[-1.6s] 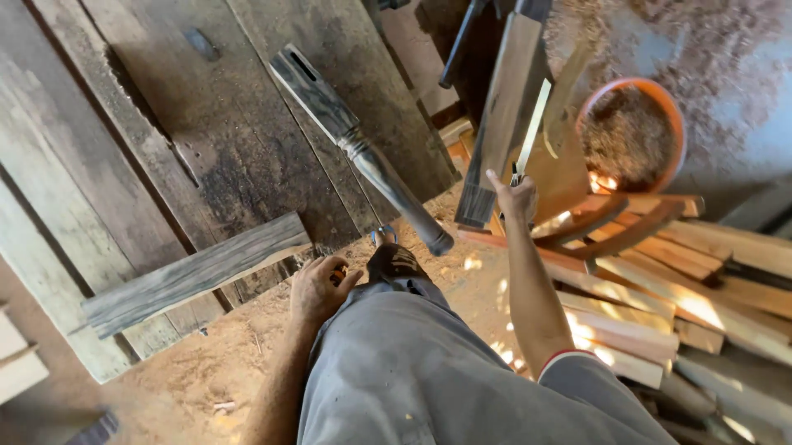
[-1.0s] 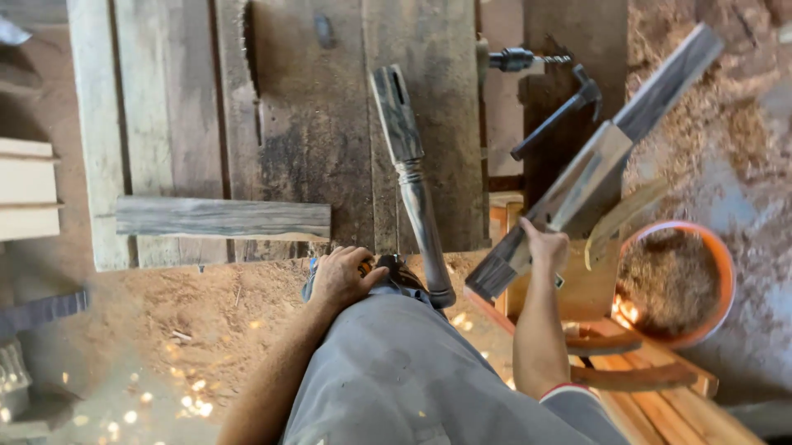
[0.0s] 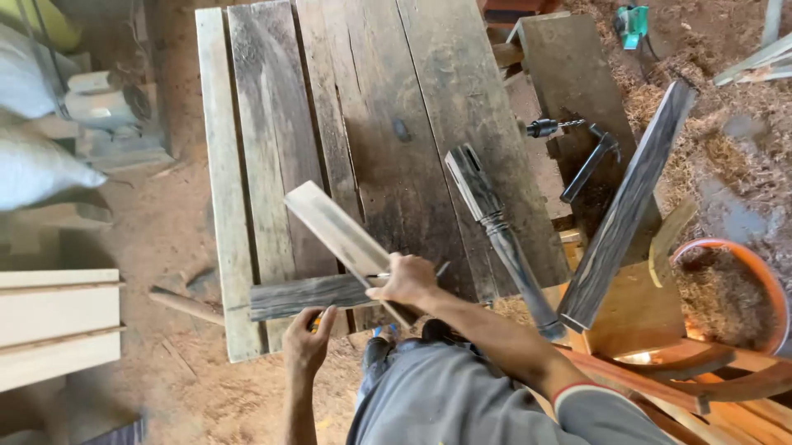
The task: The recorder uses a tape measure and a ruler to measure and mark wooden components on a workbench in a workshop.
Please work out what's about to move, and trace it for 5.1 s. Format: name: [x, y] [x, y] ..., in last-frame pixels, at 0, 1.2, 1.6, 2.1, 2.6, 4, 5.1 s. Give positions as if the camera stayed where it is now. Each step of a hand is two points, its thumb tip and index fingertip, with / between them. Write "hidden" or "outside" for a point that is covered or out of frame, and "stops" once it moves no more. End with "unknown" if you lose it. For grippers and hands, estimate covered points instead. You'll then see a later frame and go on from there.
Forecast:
metal try square with black handle: [377, 266] [637, 220] [626, 208] [665, 168] [542, 200] [518, 231] [519, 230]
turned wooden leg with mortise slots: [499, 232] [499, 232] [499, 232] [496, 258] stops
pale wooden board with dark edge: [350, 248] [327, 261] stops
yellow and black tape measure: [317, 321] hidden [378, 261] stops
pen with black cap: [441, 271] [638, 284] [654, 246] [672, 202] [583, 198] [540, 207] [539, 204]
left hand: [334, 310]/[324, 312] [389, 241]/[380, 227] [466, 230]/[442, 220] [477, 245]/[464, 245] [486, 256]/[471, 239] [491, 262]/[467, 239] [492, 260]/[469, 239]
right hand: [371, 294]/[393, 265] [629, 269]/[619, 269] [635, 229]/[626, 237] [658, 189]/[643, 197] [563, 198]/[590, 208] [532, 225]/[556, 221] [531, 226]/[562, 214]

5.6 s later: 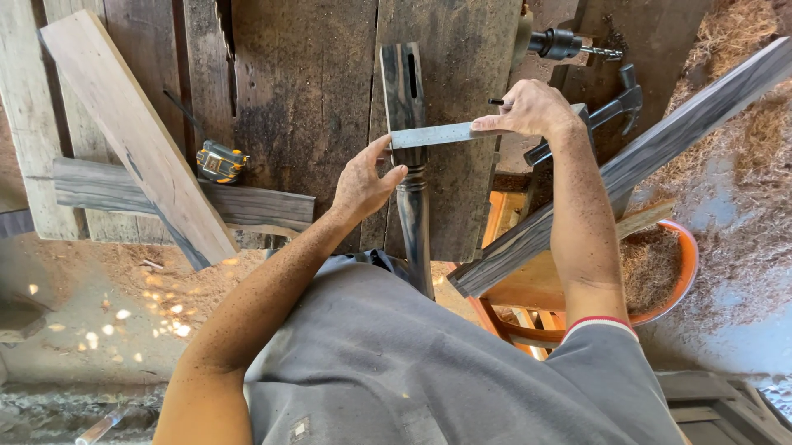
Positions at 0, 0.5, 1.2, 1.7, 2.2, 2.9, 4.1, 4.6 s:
metal try square with black handle: [462, 131] [463, 131] [464, 131] [465, 131] [464, 130] [463, 134] [528, 86] [528, 86]
pale wooden board with dark edge: [139, 137] [139, 137] [139, 137] [139, 137] [139, 137] [139, 137] [139, 137] [119, 107]
pen with black cap: [500, 101] [500, 101] [500, 100] [500, 102] [499, 100] [498, 107] [539, 76] hidden
left hand: [403, 170]/[389, 132] [405, 171]/[384, 128] [406, 172]/[385, 129] [407, 175]/[383, 121] [408, 176]/[392, 132] [411, 173]/[388, 133] [203, 191]/[211, 190] [143, 189]/[153, 186]
right hand: [477, 134]/[518, 131] [477, 133]/[516, 131] [479, 132]/[517, 131] [478, 133]/[518, 132] [478, 131]/[518, 130] [476, 137]/[513, 131] [534, 68]/[537, 69] [212, 243]/[223, 161]

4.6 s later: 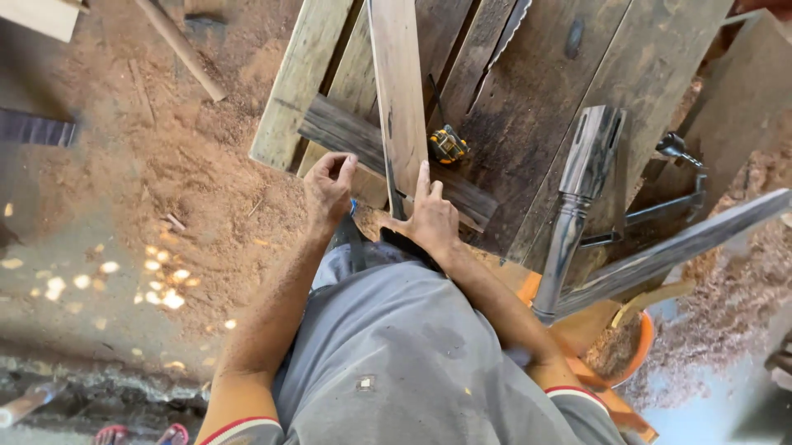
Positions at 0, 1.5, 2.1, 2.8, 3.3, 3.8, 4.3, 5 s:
metal try square with black handle: [619, 192] [619, 192] [619, 192] [622, 201] [671, 168] [465, 136] [399, 161] [303, 151]
pale wooden board with dark edge: [400, 93] [483, 169] [486, 168] [500, 176] stops
pen with black cap: hidden [538, 221] [634, 245] [650, 262] [689, 286] [480, 249] [447, 281] [439, 224]
left hand: [351, 158]/[352, 159] [480, 177]/[493, 159] [496, 180]/[491, 163] [403, 157]/[385, 114] [510, 190]/[509, 184] [461, 207]/[471, 202] [377, 223]/[400, 236] [304, 139]/[298, 126]
right hand: [381, 224]/[429, 161] [521, 248]/[516, 216] [621, 235]/[628, 233] [628, 246]/[629, 248] [656, 250]/[668, 263] [465, 265]/[493, 258] [429, 266]/[420, 265] [407, 225]/[408, 231]

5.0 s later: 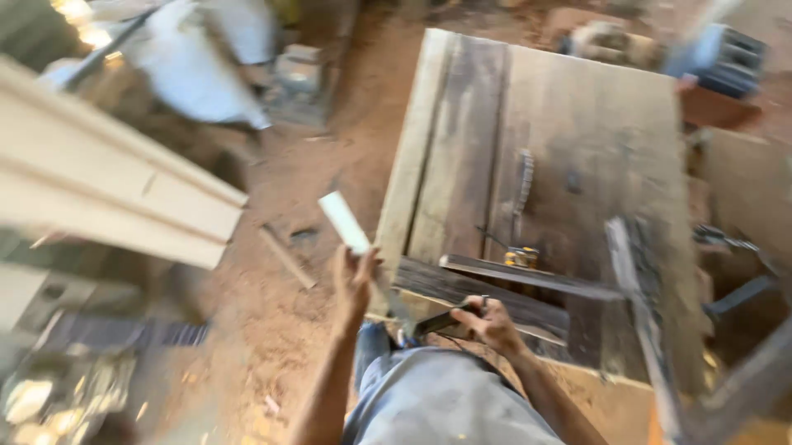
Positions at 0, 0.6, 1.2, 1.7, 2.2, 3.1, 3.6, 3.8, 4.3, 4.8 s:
metal try square with black handle: [369, 266] [414, 224] [458, 183] [446, 200] [460, 233] [473, 240] [451, 187] [470, 183] [472, 190] [467, 194]
pen with black cap: [483, 308] [524, 254] [556, 261] [559, 239] hidden hidden [537, 254] [545, 250] [532, 267] [610, 228]
left hand: [372, 252]/[367, 245] [500, 266]/[508, 238] [483, 261]/[494, 245] [504, 262]/[508, 238] [514, 275]/[514, 259] [513, 289]/[516, 277] [493, 262]/[501, 235] [499, 268]/[508, 248] [492, 268]/[502, 251] [492, 268]/[497, 255]
right hand: [456, 312]/[458, 318] [498, 264]/[500, 245] [562, 241]/[541, 243] [547, 233]/[542, 242] [535, 250]/[529, 242] [537, 277]/[531, 265] [512, 256]/[510, 262] [517, 264]/[513, 267] [513, 264]/[515, 277] [625, 213]/[612, 222]

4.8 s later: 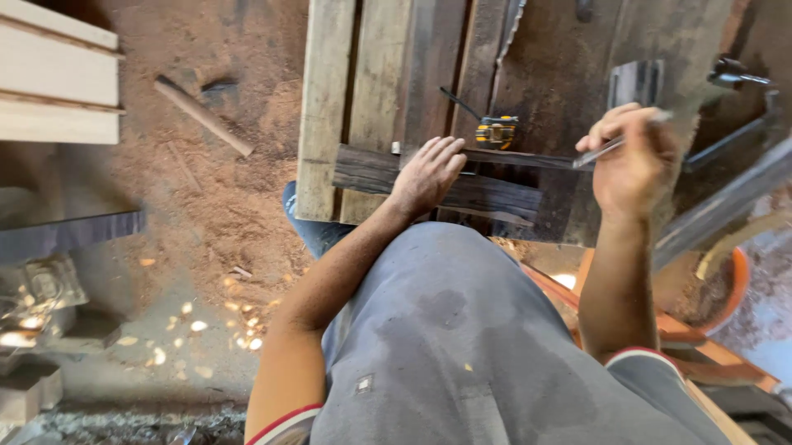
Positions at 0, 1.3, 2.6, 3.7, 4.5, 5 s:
metal try square with black handle: [418, 87] [411, 87] [412, 80] [405, 91] [290, 140] [382, 113]
turned wooden leg with mortise slots: [636, 99] [636, 99] [636, 99] [636, 99] [636, 99] [643, 197]
pen with black cap: [615, 141] [480, 99] [391, 108] [525, 130] hidden hidden
left hand: [455, 173]/[461, 155] [447, 171]/[453, 159] [449, 179]/[459, 158] [470, 171]/[467, 151] [192, 113]/[310, 74] [389, 125]/[384, 78]
right hand: [642, 118]/[620, 131] [463, 94]/[455, 119] [380, 126]/[399, 117] [492, 150]/[504, 142] [579, 131]/[591, 126] [617, 212]/[631, 213]

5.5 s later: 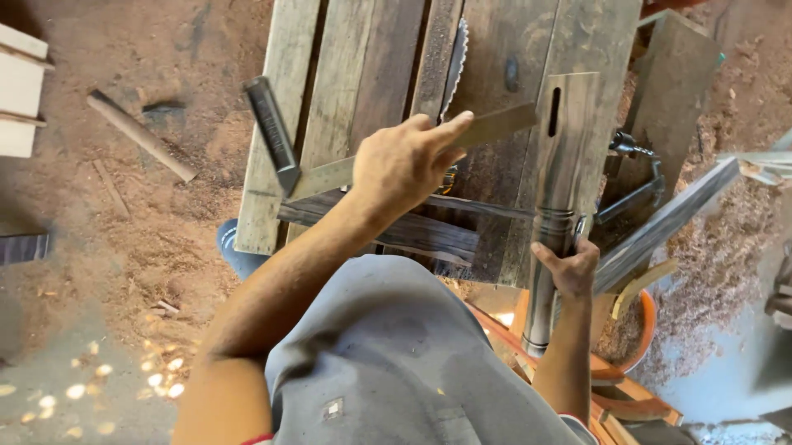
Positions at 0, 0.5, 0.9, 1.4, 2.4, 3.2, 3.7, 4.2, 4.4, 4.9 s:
metal try square with black handle: [402, 156] [386, 153] [384, 155] [380, 154] [373, 157] [372, 157] [373, 157] [375, 157] [374, 159] [310, 126]
turned wooden leg with mortise slots: [553, 216] [531, 205] [531, 204] [534, 203] [527, 205] [528, 205] [529, 206] [529, 210] [521, 211] [563, 247]
pen with black cap: [579, 231] [545, 244] [542, 244] [545, 244] [540, 246] [540, 246] [540, 248] [536, 252] [538, 250] hidden
left hand: [460, 153]/[465, 114] [435, 154]/[440, 116] [430, 153]/[434, 117] [418, 154]/[422, 120] [420, 152]/[422, 116] [420, 153]/[422, 118] [419, 153]/[422, 119] [422, 154]/[425, 122] [420, 158]/[425, 126] [316, 141]/[308, 115]
right hand: [540, 245]/[545, 237] [517, 244]/[539, 231] [511, 246]/[540, 231] [515, 245]/[553, 224] [510, 247]/[549, 225] [509, 247]/[549, 226] [512, 247]/[551, 227] [511, 249]/[543, 231] [505, 248]/[531, 232] [548, 249]/[554, 260]

